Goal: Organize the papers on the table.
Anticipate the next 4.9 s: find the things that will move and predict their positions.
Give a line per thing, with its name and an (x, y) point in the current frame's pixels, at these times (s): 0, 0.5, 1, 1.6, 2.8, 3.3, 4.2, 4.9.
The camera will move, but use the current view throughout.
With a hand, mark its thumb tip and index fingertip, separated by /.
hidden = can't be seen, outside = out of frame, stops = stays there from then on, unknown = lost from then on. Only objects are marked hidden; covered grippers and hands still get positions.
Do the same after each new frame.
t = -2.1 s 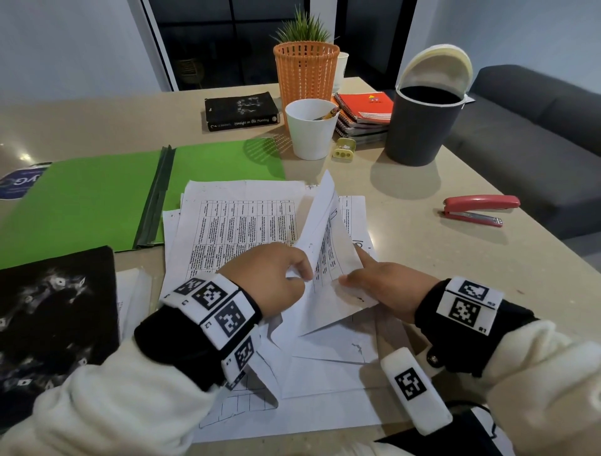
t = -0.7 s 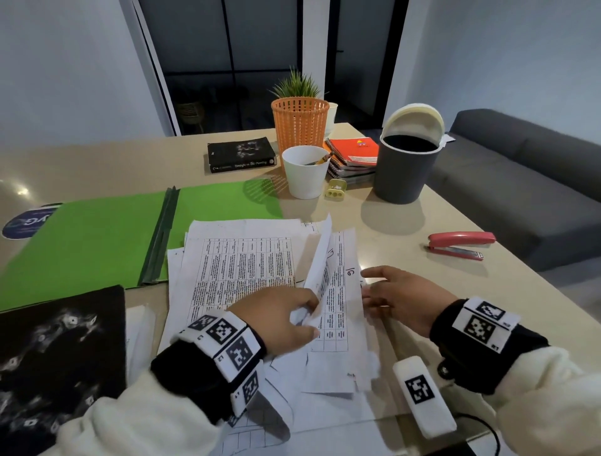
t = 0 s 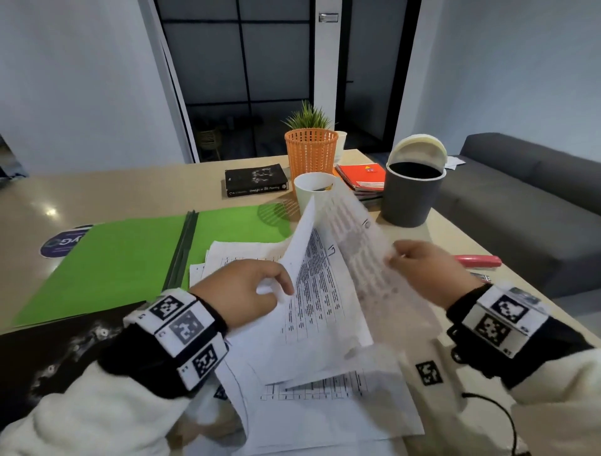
stack of printed papers: (286, 329) (289, 327) (272, 325) (276, 319) stops
single printed sheet: (374, 268) (383, 260) (332, 309) hidden hidden hidden hidden hidden
left hand: (271, 292)/(293, 298) (261, 279)/(268, 268) (272, 284)/(297, 268) (310, 307)/(345, 293) (345, 322)/(336, 324) (334, 316)/(316, 330) (358, 344)/(331, 340) (331, 330)/(322, 337)
right hand: (393, 254)/(389, 265) (447, 271)/(441, 271) (382, 307)/(370, 301) (336, 304)/(323, 299) (357, 339)/(346, 321) (359, 333)/(347, 323) (356, 332)/(342, 333) (374, 335)/(349, 324)

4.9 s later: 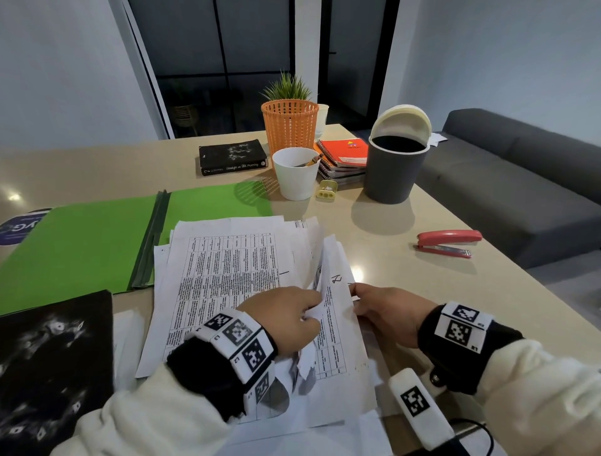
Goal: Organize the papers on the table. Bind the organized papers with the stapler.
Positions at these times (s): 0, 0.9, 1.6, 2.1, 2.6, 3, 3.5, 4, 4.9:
stack of printed papers: (252, 301) (246, 301) (247, 306) (268, 298) (275, 300) (281, 210) (276, 194) (279, 179) (293, 200)
left hand: (312, 311)/(302, 319) (309, 309)/(296, 314) (203, 267)/(170, 261) (205, 288)/(182, 281) (207, 291)/(193, 278) (236, 243)/(228, 234) (220, 187)/(218, 175) (216, 136)/(211, 119) (258, 193)/(251, 173)
right hand: (356, 314)/(331, 304) (342, 283)/(330, 270) (336, 270)/(341, 283) (324, 262)/(343, 282) (330, 299)/(333, 289) (349, 234)/(344, 220) (359, 155)/(344, 148) (369, 78)/(360, 103) (346, 125)/(394, 26)

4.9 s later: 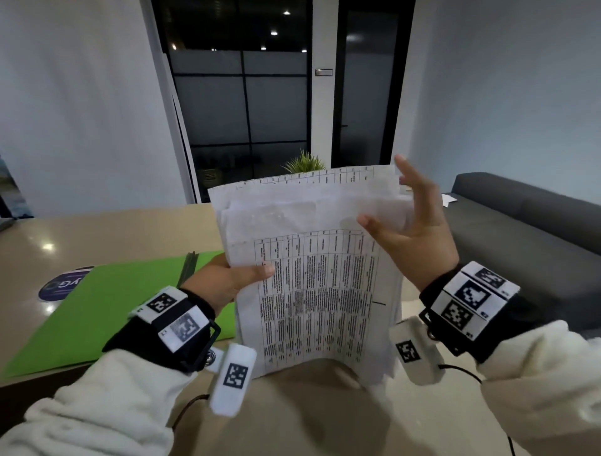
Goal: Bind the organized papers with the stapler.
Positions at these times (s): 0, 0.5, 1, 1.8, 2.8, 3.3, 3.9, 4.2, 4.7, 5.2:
stack of printed papers: (315, 277) (316, 287) (315, 282) (281, 244) (327, 245) (316, 288) (316, 297) (332, 224) (292, 224) (292, 278)
left hand: (286, 272)/(278, 250) (284, 280)/(283, 255) (284, 269)/(281, 247) (224, 224)/(230, 229) (264, 256)/(255, 249) (261, 283)/(253, 288) (257, 294)/(256, 291) (237, 252)/(216, 240) (241, 229)/(244, 244) (252, 238)/(247, 246)
right hand: (359, 217)/(393, 152) (363, 214)/(379, 188) (358, 223)/(367, 211) (363, 276)/(361, 271) (403, 230)/(396, 230) (363, 279)/(362, 274) (368, 294)/(365, 284) (392, 233)/(387, 227) (392, 249)/(393, 240) (368, 244)/(350, 253)

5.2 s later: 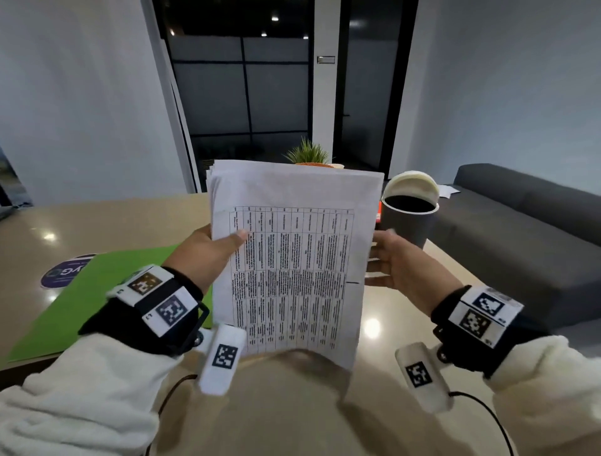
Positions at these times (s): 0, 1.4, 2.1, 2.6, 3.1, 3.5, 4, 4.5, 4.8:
stack of printed papers: (293, 263) (310, 274) (309, 272) (309, 275) (320, 232) (308, 246) (309, 275) (312, 248) (309, 277)
left hand: (253, 224)/(248, 232) (276, 285)/(271, 263) (256, 205)/(260, 191) (275, 218)/(286, 206) (191, 233)/(187, 202) (247, 252)/(240, 247) (262, 291)/(254, 291) (251, 261)/(247, 261) (252, 289)/(249, 295)
right hand: (370, 229)/(352, 239) (349, 274)/(344, 258) (360, 209)/(361, 179) (331, 211)/(319, 179) (390, 193)/(387, 195) (391, 219)/(384, 208) (368, 284)/(365, 269) (382, 254)/(377, 240) (374, 276)/(368, 266)

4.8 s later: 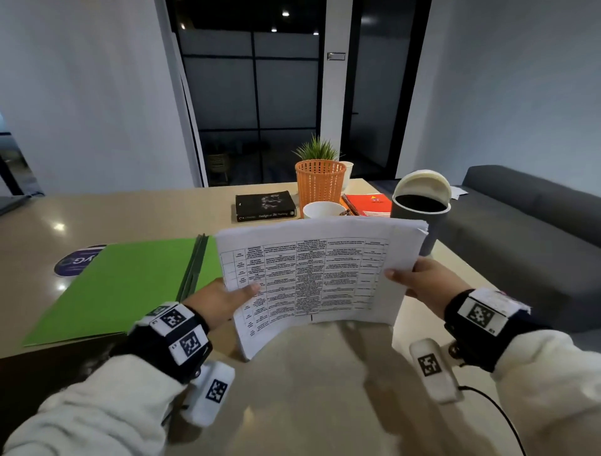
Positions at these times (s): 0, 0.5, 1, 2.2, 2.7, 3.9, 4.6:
stack of printed papers: (319, 273) (342, 227) (300, 233) (312, 219) (307, 257) (305, 311) (307, 315)
red stapler: (468, 302) (468, 302) (468, 302) (468, 302) (468, 302) (468, 302) (449, 318)
left hand: (263, 283)/(259, 289) (263, 245)/(264, 253) (255, 217)/(249, 242) (280, 212)/(266, 235) (265, 252)/(250, 286) (282, 346)/(288, 339) (282, 347)/(288, 341)
right hand: (385, 274)/(379, 264) (415, 228)/(404, 221) (388, 247)/(419, 213) (370, 235)/(367, 218) (360, 269)/(355, 265) (383, 306)/(379, 312) (441, 309)/(454, 311)

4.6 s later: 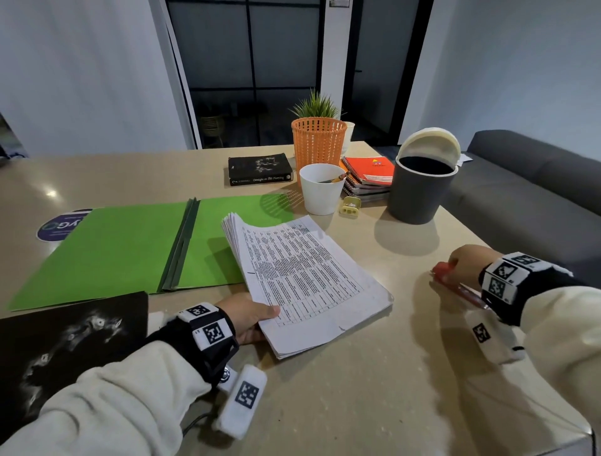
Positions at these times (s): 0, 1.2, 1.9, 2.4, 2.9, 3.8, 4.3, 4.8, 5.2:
stack of printed papers: (302, 280) (303, 263) (304, 267) (305, 266) (306, 267) (306, 269) (307, 271) (307, 276) (306, 264)
red stapler: (457, 284) (400, 340) (375, 331) (369, 328) stops
left hand: (276, 312)/(282, 306) (284, 295)/(284, 291) (286, 299)/(289, 293) (289, 299)/(290, 293) (288, 305)/(290, 297) (289, 305)/(290, 299) (289, 305)/(292, 297) (291, 282)/(282, 273) (358, 303)/(341, 307)
right hand: (442, 275)/(454, 277) (386, 344)/(400, 337) (357, 326)/(373, 327) (348, 326)/(366, 320) (350, 322)/(366, 319) (350, 321)/(369, 317) (354, 324)/(370, 314) (352, 321)/(360, 304) (350, 327)/(367, 317)

